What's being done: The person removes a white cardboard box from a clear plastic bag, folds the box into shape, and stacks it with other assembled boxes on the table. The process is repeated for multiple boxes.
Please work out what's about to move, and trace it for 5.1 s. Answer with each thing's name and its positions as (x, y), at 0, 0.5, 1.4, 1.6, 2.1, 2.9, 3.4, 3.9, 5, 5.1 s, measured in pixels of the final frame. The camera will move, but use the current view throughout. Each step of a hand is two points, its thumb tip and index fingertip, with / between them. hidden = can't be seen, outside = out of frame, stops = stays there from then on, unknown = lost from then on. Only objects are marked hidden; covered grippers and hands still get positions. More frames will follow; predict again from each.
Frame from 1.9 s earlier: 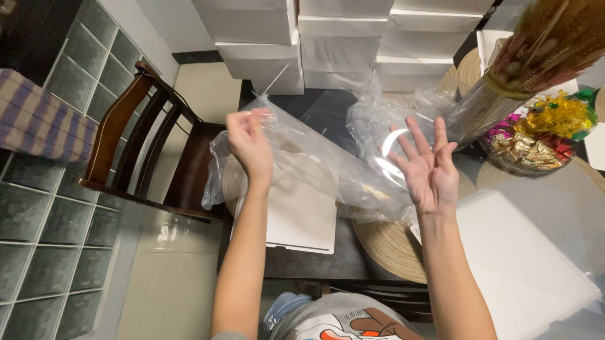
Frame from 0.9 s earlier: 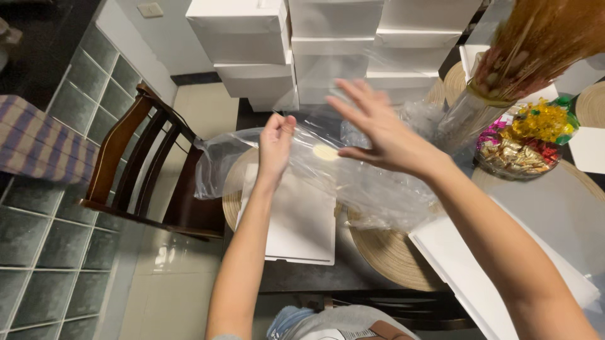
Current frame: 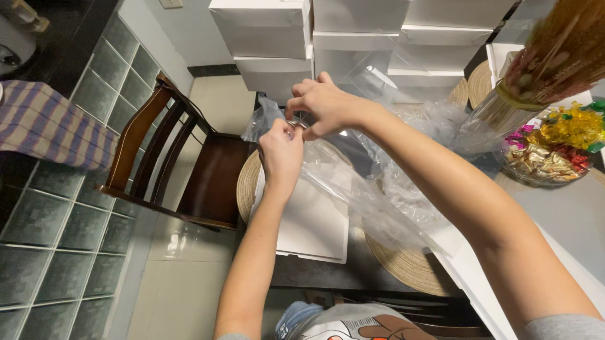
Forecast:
clear plastic box sleeve: (364, 99) (365, 91) (370, 90) (370, 90) (371, 87) (377, 107) (385, 98) (365, 91) (365, 85) (363, 85)
thin clear plastic film: (345, 179) (347, 174) (349, 179) (349, 180) (340, 184) (351, 175) (368, 160) (318, 165) stops
left hand: (299, 124)/(293, 131) (293, 122)/(295, 128) (292, 112)/(299, 126) (292, 116)/(295, 127) (296, 128)/(301, 136) (313, 123)/(312, 124) (325, 96)/(319, 94) (390, 156)/(400, 126) (433, 168)/(432, 162) (433, 172)/(432, 162)
right hand: (310, 138)/(294, 121) (300, 121)/(293, 115) (301, 118)/(295, 117) (301, 118)/(293, 116) (296, 110)/(294, 109) (466, 107)/(492, 66) (554, 176)/(489, 130) (465, 120)/(421, 110) (463, 134)/(435, 97) (462, 138)/(439, 98)

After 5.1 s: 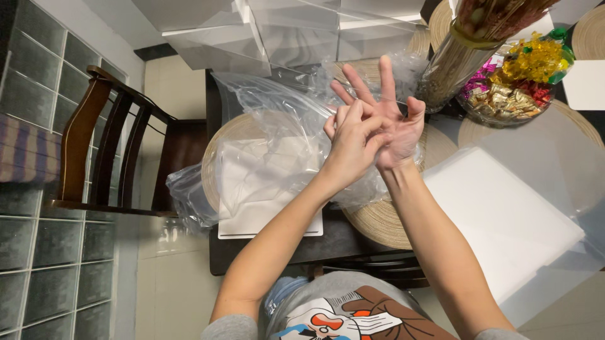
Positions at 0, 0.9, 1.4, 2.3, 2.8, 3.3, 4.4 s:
clear plastic box sleeve: (301, 55) (296, 62) (290, 65) (285, 72) (289, 74) (290, 74) (292, 70)
thin clear plastic film: (274, 146) (276, 136) (270, 139) (250, 153) (252, 156) (256, 157) (259, 153)
left hand: (392, 138)/(390, 129) (372, 151)/(369, 135) (359, 158)/(364, 150) (358, 157)/(361, 154) (364, 166)/(357, 158) (350, 147)/(342, 142) (358, 170)/(354, 152)
right hand: (413, 99)/(385, 57) (375, 85)/(355, 69) (366, 91)/(350, 75) (358, 102)/(332, 79) (345, 112)/(326, 88) (359, 151)/(355, 156) (369, 104)/(357, 94)

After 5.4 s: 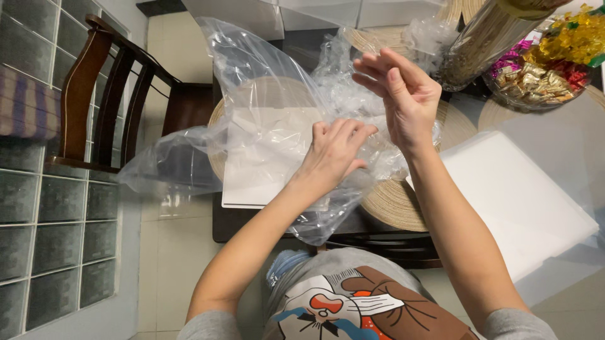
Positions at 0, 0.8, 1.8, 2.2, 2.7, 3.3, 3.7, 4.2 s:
clear plastic box sleeve: (307, 33) (309, 43) (307, 46) (307, 46) (314, 49) (324, 21) (328, 19) (347, 17)
thin clear plastic film: (269, 127) (274, 124) (283, 108) (283, 109) (287, 110) (211, 64) (182, 69) (163, 123)
left hand: (363, 164)/(368, 139) (378, 147)/(378, 143) (371, 150)/(372, 150) (370, 151)/(375, 148) (345, 138)/(341, 135) (171, 97)/(167, 96) (131, 106)/(136, 101) (128, 121)/(135, 107)
right hand: (393, 70)/(384, 50) (387, 91)/(369, 71) (400, 78)/(381, 56) (401, 76)/(385, 53) (418, 73)/(397, 52) (428, 73)/(408, 63) (437, 69)/(417, 60) (445, 71)/(428, 61)

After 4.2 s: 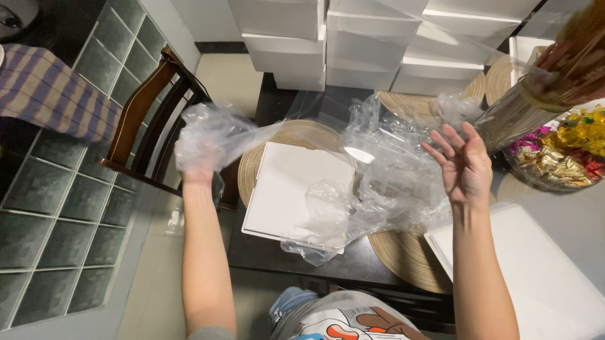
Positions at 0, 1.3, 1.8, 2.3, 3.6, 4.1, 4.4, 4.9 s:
clear plastic box sleeve: (397, 80) (397, 95) (417, 93) (426, 96) (320, 73) (328, 82) (353, 82) (357, 91)
thin clear plastic film: (213, 140) (343, 166) (367, 172) (394, 173) (350, 203) (409, 211) (429, 211) (432, 222)
left hand: (185, 133)/(193, 122) (362, 193)/(362, 194) (335, 195)/(336, 180) (357, 166)/(363, 162) (335, 209)/(317, 206) (410, 201)/(409, 205) (404, 207)/(400, 195) (410, 218)/(412, 215)
right hand: (480, 138)/(465, 127) (476, 109)/(460, 95) (508, 96)/(493, 81) (505, 105)/(488, 90) (347, 31)/(325, 20) (374, 35)/(352, 16) (433, 27)/(407, 17) (408, 37)/(382, 30)

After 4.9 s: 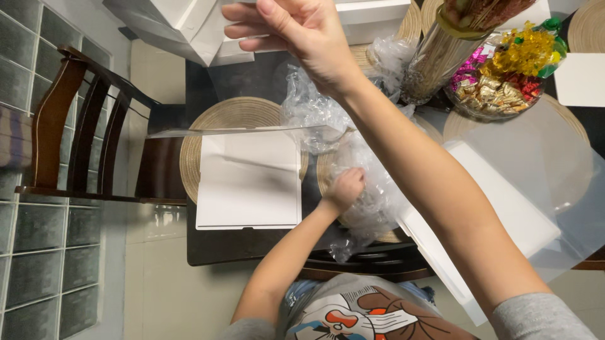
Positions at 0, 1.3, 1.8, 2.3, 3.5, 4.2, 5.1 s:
clear plastic box sleeve: (236, 80) (201, 158) (251, 139) (247, 142) (296, 130) (275, 136) (260, 147)
thin clear plastic film: (373, 189) (375, 158) stops
left hand: (361, 184)/(363, 180) (147, 216)/(164, 209) (216, 201)/(221, 194) (215, 195)/(223, 188) (242, 177)/(251, 180) (222, 209)/(227, 201) (214, 203)/(220, 197)
right hand: (269, 6)/(243, 0) (287, 154)/(279, 150) (315, 129)/(311, 131) (321, 131)/(311, 138) (337, 126)/(335, 130) (304, 133)/(304, 142) (303, 138)/(305, 146)

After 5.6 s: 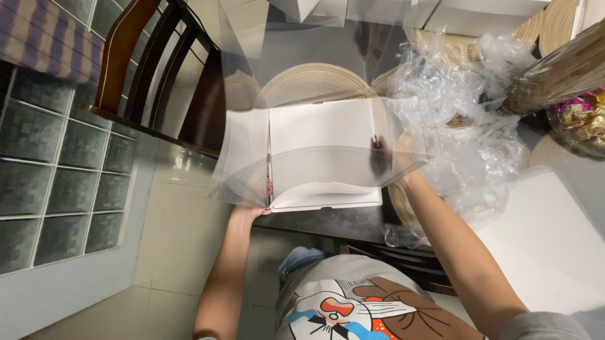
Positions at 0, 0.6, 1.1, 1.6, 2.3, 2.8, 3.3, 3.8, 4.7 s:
clear plastic box sleeve: (317, 127) (323, 111) (329, 95) (328, 85) (332, 89) (336, 92) (339, 92) (335, 102) (338, 75)
white cardboard box base: (323, 156) (326, 136) (332, 119) (330, 116) (328, 125) stops
left hand: (260, 178)/(269, 179) (269, 168)/(271, 162) (271, 133)/(279, 140) (225, 128)/(215, 113) (387, 105)/(394, 96) (390, 109)/(402, 94) (398, 112)/(413, 98) (393, 119)/(407, 102) (317, 112)/(307, 98)
right hand: (379, 128)/(373, 129) (386, 157)/(388, 158) (386, 152)/(383, 151) (385, 151)/(383, 150) (384, 162)/(381, 162) (377, 169)/(375, 167) (366, 176)/(373, 167) (406, 157)/(413, 131) (421, 52)/(434, 6)

